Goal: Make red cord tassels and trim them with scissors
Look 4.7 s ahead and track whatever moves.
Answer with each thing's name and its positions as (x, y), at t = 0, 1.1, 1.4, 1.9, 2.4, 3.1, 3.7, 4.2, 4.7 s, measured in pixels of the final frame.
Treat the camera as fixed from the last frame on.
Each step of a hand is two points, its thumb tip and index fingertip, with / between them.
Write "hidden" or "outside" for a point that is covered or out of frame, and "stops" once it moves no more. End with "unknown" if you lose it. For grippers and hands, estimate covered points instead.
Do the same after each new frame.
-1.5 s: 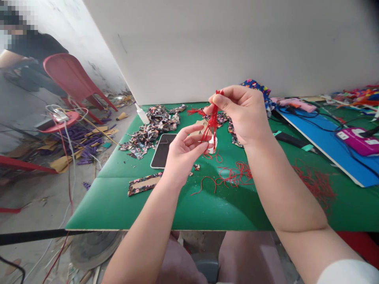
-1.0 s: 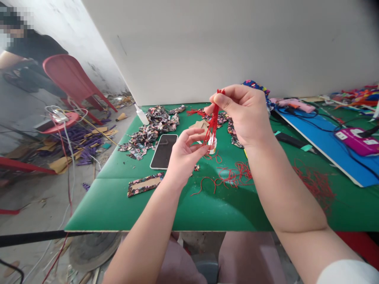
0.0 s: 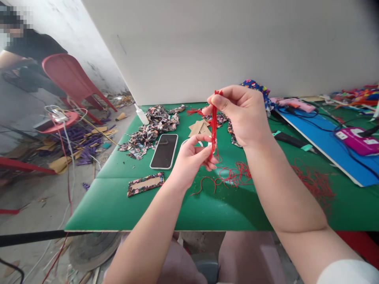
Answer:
bundle of red cords (tassel): (214, 124) (213, 120) (222, 120) (294, 150) (289, 169) (281, 197) hidden hidden hidden
scissors with red and yellow handles: hidden (248, 153) (248, 153) (248, 153) (255, 157) (260, 174) (255, 171) (271, 189) (281, 248)
left hand: (215, 144)/(210, 143) (206, 142)/(205, 142) (205, 145)/(204, 147) (207, 145)/(199, 150) (219, 152)/(211, 156) (230, 159)/(221, 162) (256, 182)/(245, 183) (253, 180)/(244, 182) (239, 173)/(234, 173)
right hand: (213, 95)/(212, 101) (214, 94)/(214, 100) (229, 89)/(228, 94) (281, 118)/(283, 122) (258, 160)/(259, 161) (272, 184)/(272, 185) (247, 188)/(248, 190) (276, 205)/(273, 205) outside

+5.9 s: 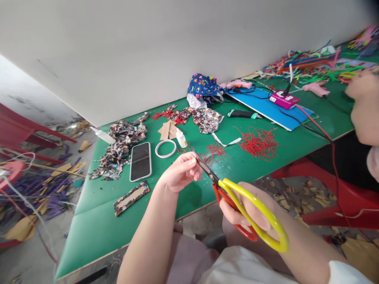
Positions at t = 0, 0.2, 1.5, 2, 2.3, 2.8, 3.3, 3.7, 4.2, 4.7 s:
bundle of red cords (tassel): hidden hidden (235, 232) (237, 241) (236, 236) (264, 196) (263, 198) hidden hidden hidden
scissors with red and yellow handles: (235, 199) (234, 199) (217, 197) (220, 203) (221, 198) (254, 170) (251, 173) (235, 153) (214, 129) (204, 135)
left hand: (198, 160)/(195, 165) (197, 161)/(194, 169) (195, 166)/(192, 170) (195, 171)/(193, 176) (194, 168)/(191, 179) (192, 161)/(189, 174) (197, 207)/(200, 212) (182, 168)/(185, 154) (174, 172)/(177, 163) (160, 159)/(163, 153)
right hand: (265, 218)/(264, 229) (262, 215)/(262, 227) (238, 251)/(235, 250) (237, 247)/(236, 256) (239, 251)/(233, 250) (262, 202)/(255, 206) (263, 204)/(258, 208) (234, 177)/(236, 181) (220, 134)/(221, 135) (201, 127)/(203, 130)

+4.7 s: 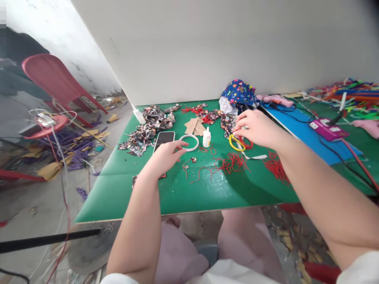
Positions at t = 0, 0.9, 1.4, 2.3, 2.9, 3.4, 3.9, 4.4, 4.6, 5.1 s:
bundle of red cords (tassel): hidden (192, 129) (222, 112) (193, 147) (224, 126) (200, 129) (193, 139) (191, 137) (190, 140) (198, 125)
left hand: (186, 150)/(189, 146) (192, 133)/(197, 129) (198, 148)/(200, 148) (186, 135)/(184, 131) (205, 140)/(208, 138) (197, 127)/(202, 121) (195, 127)/(197, 127) (191, 125)/(194, 125) (191, 127)/(194, 126) (200, 130)/(203, 132)
right hand: (233, 132)/(234, 135) (191, 119)/(192, 121) (224, 91)/(224, 98) (192, 144)/(193, 146) (224, 115)/(224, 117) (199, 119)/(199, 121) (190, 124)/(192, 125) (196, 113)/(189, 111) (189, 124)/(185, 122) (195, 107)/(196, 112)

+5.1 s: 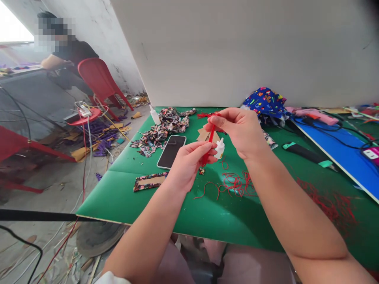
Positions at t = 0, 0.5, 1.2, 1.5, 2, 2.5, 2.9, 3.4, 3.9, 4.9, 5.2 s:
bundle of red cords (tassel): (211, 137) (221, 130) (213, 137) (202, 146) (205, 150) (202, 157) (215, 136) (230, 129) (235, 124) (231, 126) (231, 126)
left hand: (213, 143)/(216, 146) (217, 147)/(220, 151) (209, 145)/(210, 136) (210, 144)/(209, 146) (206, 139)/(210, 130) (209, 140)/(216, 143) (219, 147)/(223, 147) (227, 158)/(231, 153) (215, 150)/(219, 151) (231, 152)/(221, 151) (229, 151)/(224, 153)
right hand: (210, 116)/(210, 122) (227, 103)/(225, 109) (207, 123)/(208, 126) (199, 130)/(201, 132) (199, 132)/(201, 133) (199, 127)/(200, 131) (216, 110)/(216, 115) (235, 100)/(233, 104) (241, 96)/(238, 102) (233, 100)/(231, 107) (234, 100)/(232, 106)

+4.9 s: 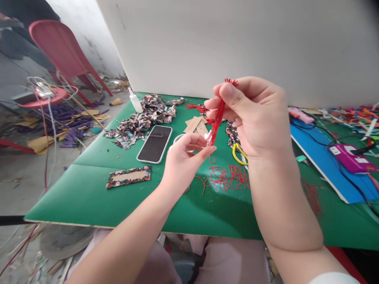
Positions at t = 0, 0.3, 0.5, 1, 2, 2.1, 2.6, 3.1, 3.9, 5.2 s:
left hand: (216, 147)/(207, 145) (214, 145)/(210, 147) (211, 143)/(211, 147) (211, 147)/(210, 149) (214, 151)/(202, 119) (213, 151)/(202, 119) (214, 155)/(206, 121) (212, 154)/(219, 145) (212, 155)/(221, 156) (209, 149)/(207, 127)

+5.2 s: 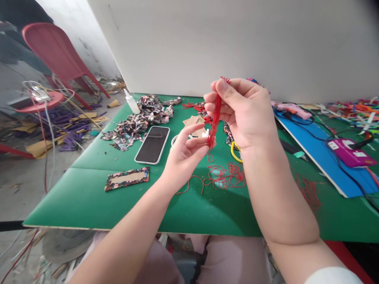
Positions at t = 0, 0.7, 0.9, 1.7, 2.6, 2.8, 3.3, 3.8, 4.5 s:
bundle of red cords (tassel): (217, 114) (215, 118) (216, 118) (215, 117) (216, 116) (216, 116) (217, 116) (215, 115) (205, 128)
left hand: (208, 148)/(205, 126) (210, 145)/(203, 126) (208, 146)/(203, 126) (206, 146)/(208, 139) (207, 146)/(206, 145) (207, 147)/(207, 146) (207, 147)/(208, 147) (205, 146)/(206, 144) (211, 145)/(212, 140)
right hand: (219, 78)/(215, 88) (218, 81)/(214, 89) (219, 81)/(215, 89) (218, 82)/(213, 90) (222, 79)/(217, 88) (222, 78)/(217, 88) (222, 78)/(219, 87) (221, 80)/(217, 87) (198, 93)/(198, 100)

